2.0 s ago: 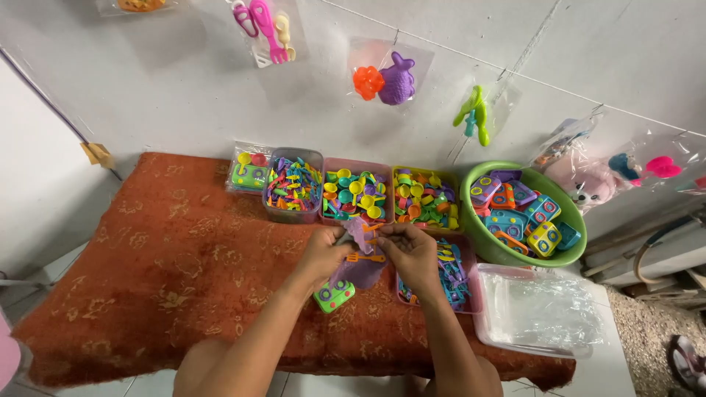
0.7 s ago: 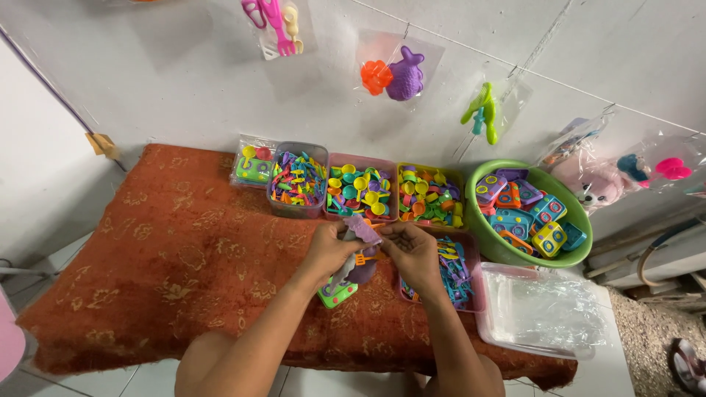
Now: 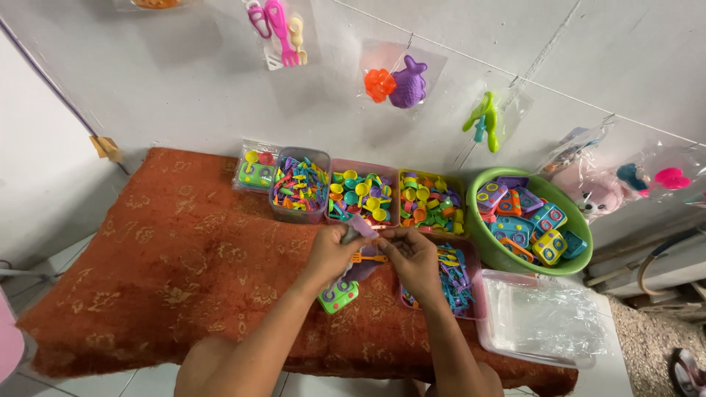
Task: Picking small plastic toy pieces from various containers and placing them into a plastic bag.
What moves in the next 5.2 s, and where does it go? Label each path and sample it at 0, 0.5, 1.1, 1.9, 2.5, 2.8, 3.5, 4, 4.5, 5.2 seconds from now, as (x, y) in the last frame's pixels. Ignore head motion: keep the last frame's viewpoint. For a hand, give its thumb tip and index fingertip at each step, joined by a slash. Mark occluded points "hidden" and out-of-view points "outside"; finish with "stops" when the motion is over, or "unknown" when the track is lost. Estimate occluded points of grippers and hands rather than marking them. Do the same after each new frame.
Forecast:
orange toy utensil set: (373, 247) (377, 235) (377, 232) (374, 228) (376, 228) (378, 227) (375, 227) (371, 227) (374, 240) (378, 240)
left hand: (368, 244)/(364, 248) (341, 220)/(353, 223) (370, 255)/(370, 240) (357, 252)/(358, 248) (363, 254)/(358, 249) (366, 254)/(368, 244) (369, 253)/(364, 248) (366, 241)/(363, 243) (358, 245)/(362, 250) (368, 245)/(370, 249)

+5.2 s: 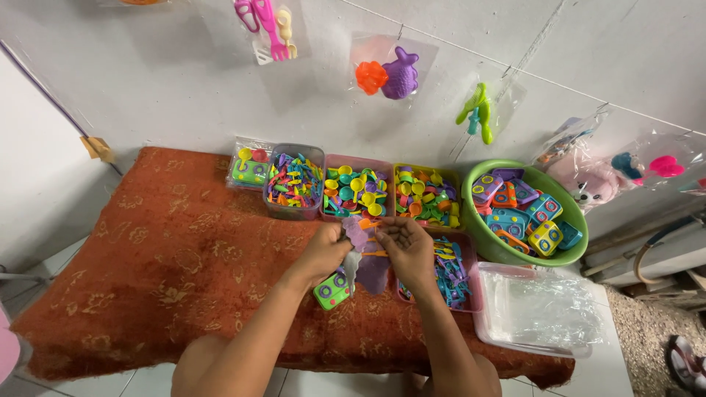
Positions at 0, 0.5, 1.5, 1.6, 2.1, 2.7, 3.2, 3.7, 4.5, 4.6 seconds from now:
purple and grey cloth: (359, 251) (355, 247) (354, 247) (354, 247) (353, 249) (349, 235) (320, 210) (351, 231) (355, 244) (357, 241)
orange toy utensil set: (372, 238) (374, 238) (372, 250) (370, 250) (371, 254) (365, 236) (366, 234) (372, 221) (374, 248) (377, 243)
left hand: (362, 243)/(364, 247) (359, 245)/(361, 242) (364, 233)/(366, 235) (360, 233)/(365, 236) (360, 243)/(361, 247) (352, 227)/(360, 240) (284, 205)/(297, 189) (325, 214)/(354, 210) (373, 243)/(369, 240) (373, 232)/(368, 234)
right hand: (378, 234)/(382, 221) (381, 235)/(388, 218) (376, 234)/(380, 230) (375, 236)/(380, 232) (376, 238)/(379, 232) (378, 235)/(379, 236) (390, 228)/(389, 229) (368, 233)/(370, 240) (377, 234)/(380, 228) (385, 230)/(387, 228)

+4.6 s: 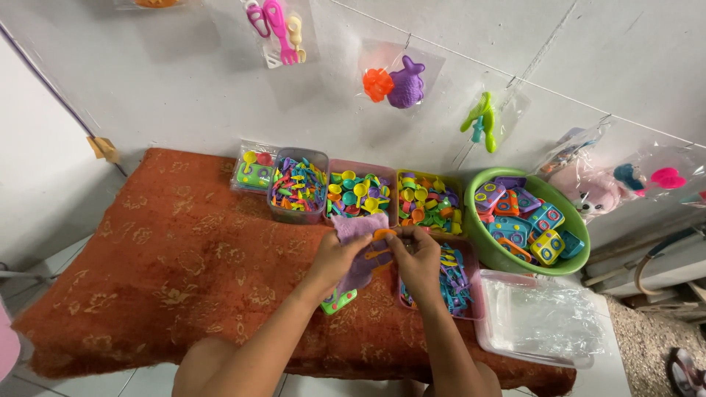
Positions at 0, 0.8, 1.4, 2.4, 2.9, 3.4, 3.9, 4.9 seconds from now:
left hand: (377, 238)/(372, 240) (337, 215)/(355, 223) (368, 239)/(364, 234) (362, 235)/(364, 228) (384, 244)/(369, 248) (374, 240)/(361, 261) (373, 240)/(366, 241) (367, 249)/(368, 242)
right hand: (389, 237)/(391, 234) (403, 227)/(401, 230) (387, 233)/(386, 234) (389, 233)/(389, 235) (394, 232)/(392, 234) (386, 235)/(392, 225) (381, 238)/(393, 220) (379, 241)/(387, 229)

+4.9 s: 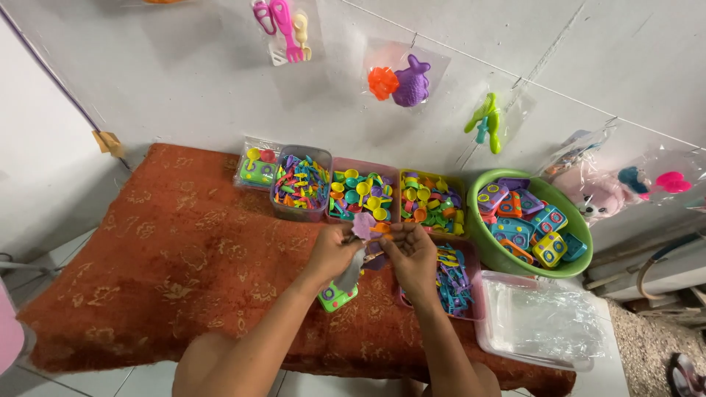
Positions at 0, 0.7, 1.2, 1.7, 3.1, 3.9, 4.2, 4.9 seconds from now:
orange toy utensil set: (378, 239) (384, 231) (384, 225) (387, 223) (383, 224) (383, 238) stops
left hand: (370, 247)/(372, 240) (361, 221)/(364, 233) (345, 238)/(345, 233) (378, 250)/(373, 231) (371, 244)/(369, 242) (378, 240)/(369, 254) (378, 239)/(364, 252) (371, 242)/(359, 249)

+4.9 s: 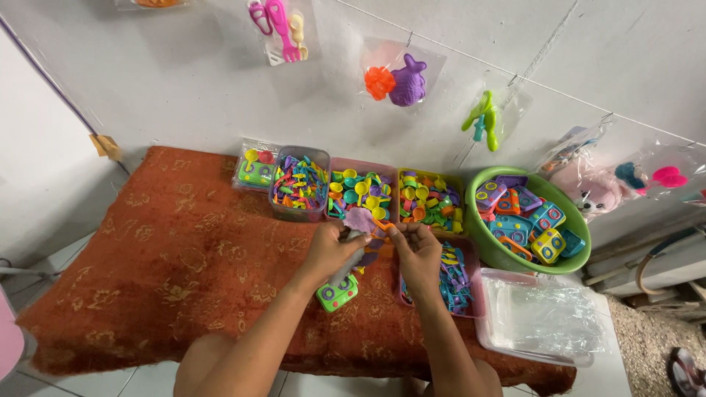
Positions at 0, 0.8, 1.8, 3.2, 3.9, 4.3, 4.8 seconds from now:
purple and grey cloth: (355, 238) (364, 243) (359, 245) (364, 248) (364, 253) (333, 219) (305, 222)
orange toy utensil set: (378, 237) (381, 237) (379, 238) (384, 236) (392, 241) (404, 245) (368, 274)
left hand: (369, 239)/(357, 246) (371, 241)/(370, 231) (366, 241)/(367, 224) (374, 249)/(368, 230) (370, 241)/(370, 245) (314, 208)/(316, 207) (263, 214)/(274, 202)
right hand: (388, 227)/(390, 226) (380, 237)/(383, 232) (383, 233)/(384, 231) (380, 236)/(386, 227) (397, 234)/(401, 227) (411, 238)/(415, 236) (375, 280)/(372, 279)

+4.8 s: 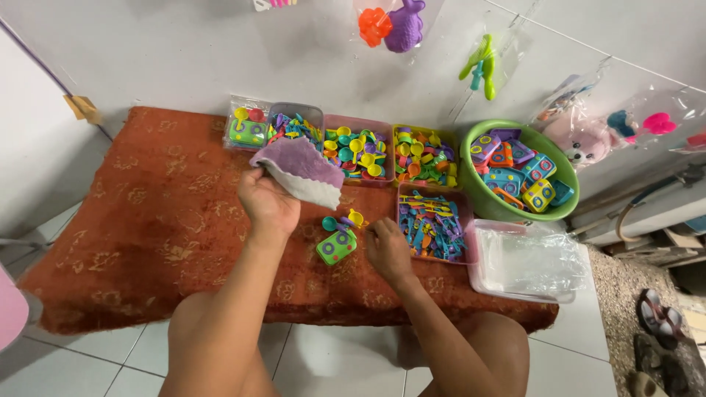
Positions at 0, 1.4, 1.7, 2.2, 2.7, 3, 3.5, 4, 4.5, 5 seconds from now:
purple and grey cloth: (300, 171) (279, 197) (297, 201) (304, 217) (270, 212) (276, 209) (263, 215) stops
orange toy utensil set: (364, 226) (367, 249) stops
clear plastic bag: hidden hidden hidden hidden (521, 256) (521, 240) (391, 219) (379, 223) (371, 236) (353, 225)
left hand: (256, 166)/(266, 154) (270, 182)/(266, 181) (290, 214)/(285, 207) (288, 222)/(281, 215) (257, 219)/(242, 206) (279, 216)/(261, 191) (376, 248)/(373, 199) (366, 225)/(369, 222) (372, 226)/(374, 210) (345, 189)/(346, 188)
right hand: (370, 232)/(368, 231) (512, 211)/(510, 215) (487, 240)/(498, 243) (497, 250)/(505, 245) (506, 259)/(509, 259) (509, 246)/(520, 239) (390, 251)/(391, 228) (391, 225)/(410, 187) (390, 220)/(407, 188) (366, 238)/(375, 208)

